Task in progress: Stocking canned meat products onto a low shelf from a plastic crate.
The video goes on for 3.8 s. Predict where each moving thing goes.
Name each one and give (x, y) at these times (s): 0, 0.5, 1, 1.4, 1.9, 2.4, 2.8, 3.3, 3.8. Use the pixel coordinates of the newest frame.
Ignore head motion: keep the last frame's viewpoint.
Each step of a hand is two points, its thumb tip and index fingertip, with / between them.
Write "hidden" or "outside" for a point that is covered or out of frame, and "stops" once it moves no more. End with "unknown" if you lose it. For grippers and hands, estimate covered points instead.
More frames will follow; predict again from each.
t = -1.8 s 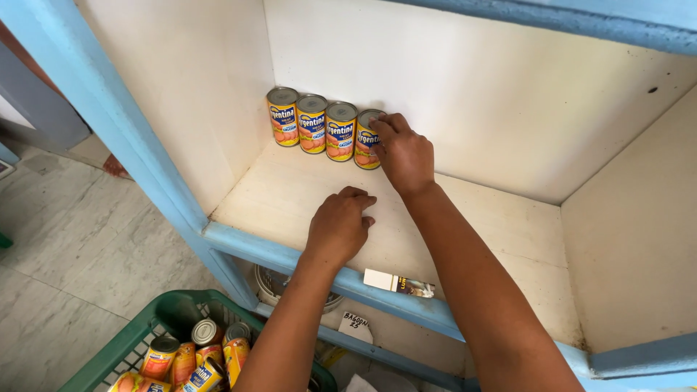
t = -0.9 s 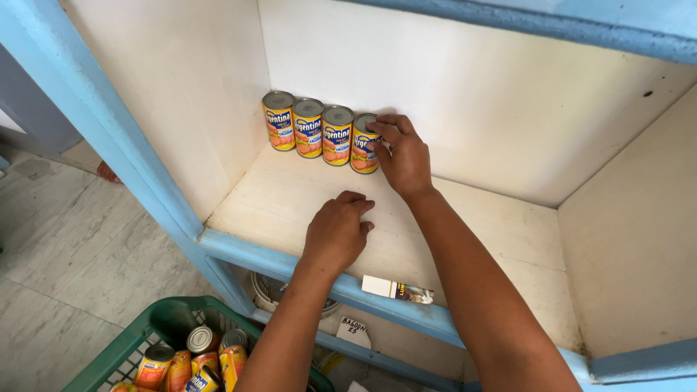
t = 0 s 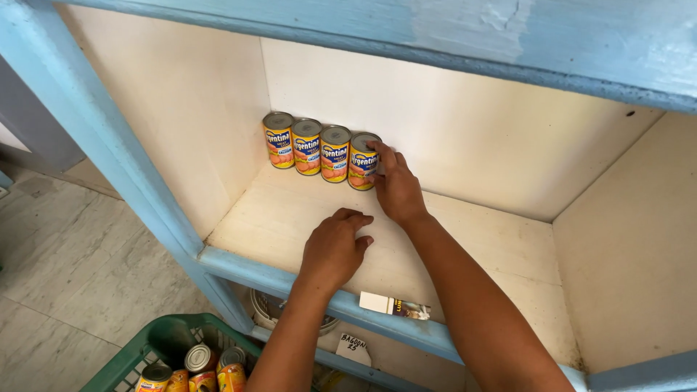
left hand: (368, 239)/(370, 220) (371, 238)/(372, 220) (372, 239)/(371, 221) (374, 240)/(373, 222) (379, 233)/(359, 180) (285, 276)/(281, 261) outside outside outside
right hand: (375, 178)/(373, 142) (379, 183)/(372, 142) (378, 185)/(371, 141) (377, 186)/(374, 138) (360, 169)/(347, 132) (270, 362)/(230, 369) outside outside outside

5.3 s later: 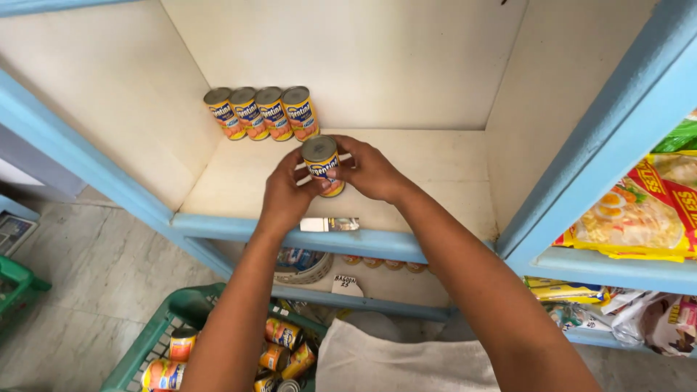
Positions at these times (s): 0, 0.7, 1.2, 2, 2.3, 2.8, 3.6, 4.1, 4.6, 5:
yellow Argentina meat can: (323, 167) (328, 131) (327, 116) (325, 109) (327, 112) (327, 110) stops
left hand: (329, 183)/(311, 147) (331, 151)/(319, 124) (321, 148)/(314, 122) (324, 156)/(320, 127) (324, 154)/(320, 119) (327, 157)/(321, 121) (322, 156)/(321, 123) (319, 156)/(320, 123) (296, 114)/(294, 104) (250, 137)/(240, 135)
right hand: (330, 172)/(324, 140) (336, 141)/(325, 105) (334, 128)/(327, 93) (328, 121)/(324, 86) (329, 118)/(328, 86) (328, 119)/(326, 86) (340, 124)/(327, 89) (349, 123)/(327, 79) (332, 82)/(322, 46) (244, 268)/(218, 266)

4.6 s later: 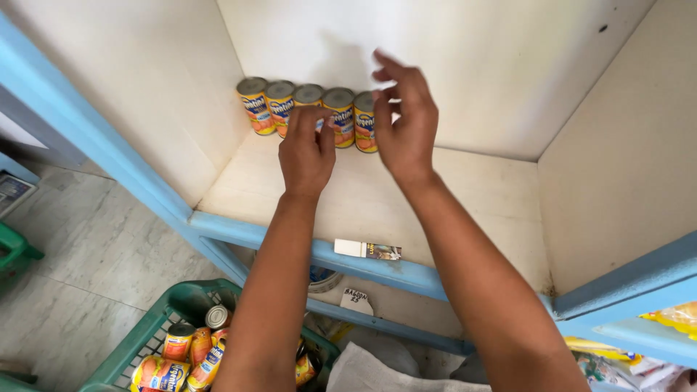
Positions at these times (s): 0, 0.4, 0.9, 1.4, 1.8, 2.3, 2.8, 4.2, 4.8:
yellow Argentina meat can: hidden hidden hidden (230, 383) (225, 369) (215, 366) (219, 356) (305, 221) (385, 166)
left hand: (332, 124)/(332, 114) (284, 147)/(274, 144) unknown
right hand: (380, 98)/(378, 59) (271, 301)/(244, 299) (218, 377)/(205, 366) (278, 379)/(266, 360) (277, 364)/(262, 343) (271, 369)/(258, 345) (239, 378)/(239, 346) (334, 216)/(329, 153) (393, 170)/(399, 132)

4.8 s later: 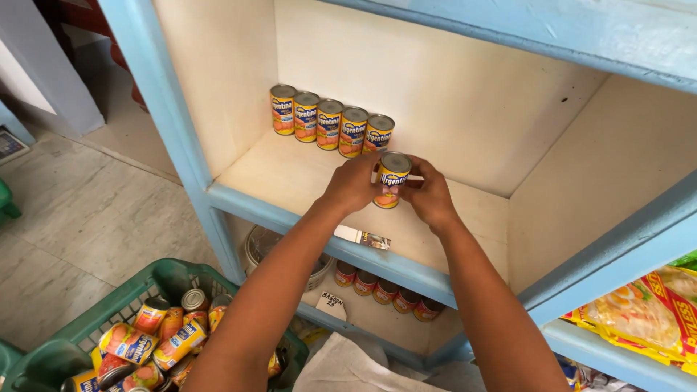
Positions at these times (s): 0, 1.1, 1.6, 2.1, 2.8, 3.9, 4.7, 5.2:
yellow Argentina meat can: (391, 181) (405, 153) (403, 151) stops
left hand: (388, 190)/(385, 154) (396, 167)/(395, 134) (387, 184)/(391, 172) (389, 188)/(394, 166) (391, 189)/(396, 164) (373, 149)/(383, 126) (370, 141)/(374, 115) (283, 223)/(285, 212)
right hand: (394, 189)/(403, 159) (401, 161)/(420, 138) (400, 160)/(417, 137) (400, 157)/(419, 138) (405, 164)/(420, 142) (413, 164)/(412, 132) (409, 163)/(413, 133) (426, 127)/(449, 94)

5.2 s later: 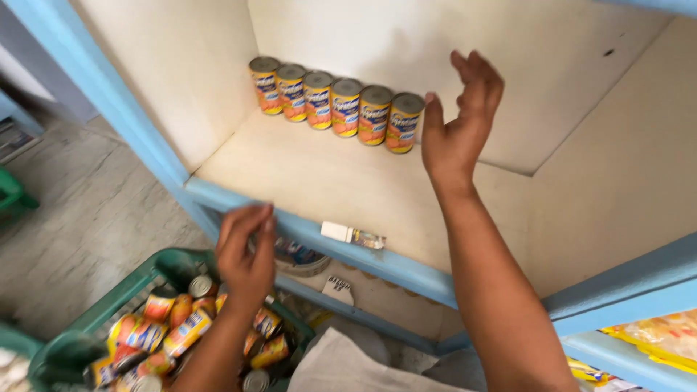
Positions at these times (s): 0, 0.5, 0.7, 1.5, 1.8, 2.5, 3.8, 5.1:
yellow Argentina meat can: hidden (197, 381) (202, 373) (221, 337) (227, 329) (418, 180) (437, 154) (443, 136)
left hand: (268, 220)/(268, 209) outside/(181, 386) (225, 391)/(198, 373) (234, 355)/(199, 328) (236, 358)/(216, 326) (420, 213)/(406, 148) (436, 167)/(428, 131) (413, 182)/(424, 150)
right hand: (434, 98)/(463, 54) (185, 364)/(160, 361) (201, 380)/(194, 369) (232, 343)/(233, 307) (240, 342)/(240, 300) (423, 208)/(445, 159) (427, 169)/(460, 132) (434, 153)/(464, 120)

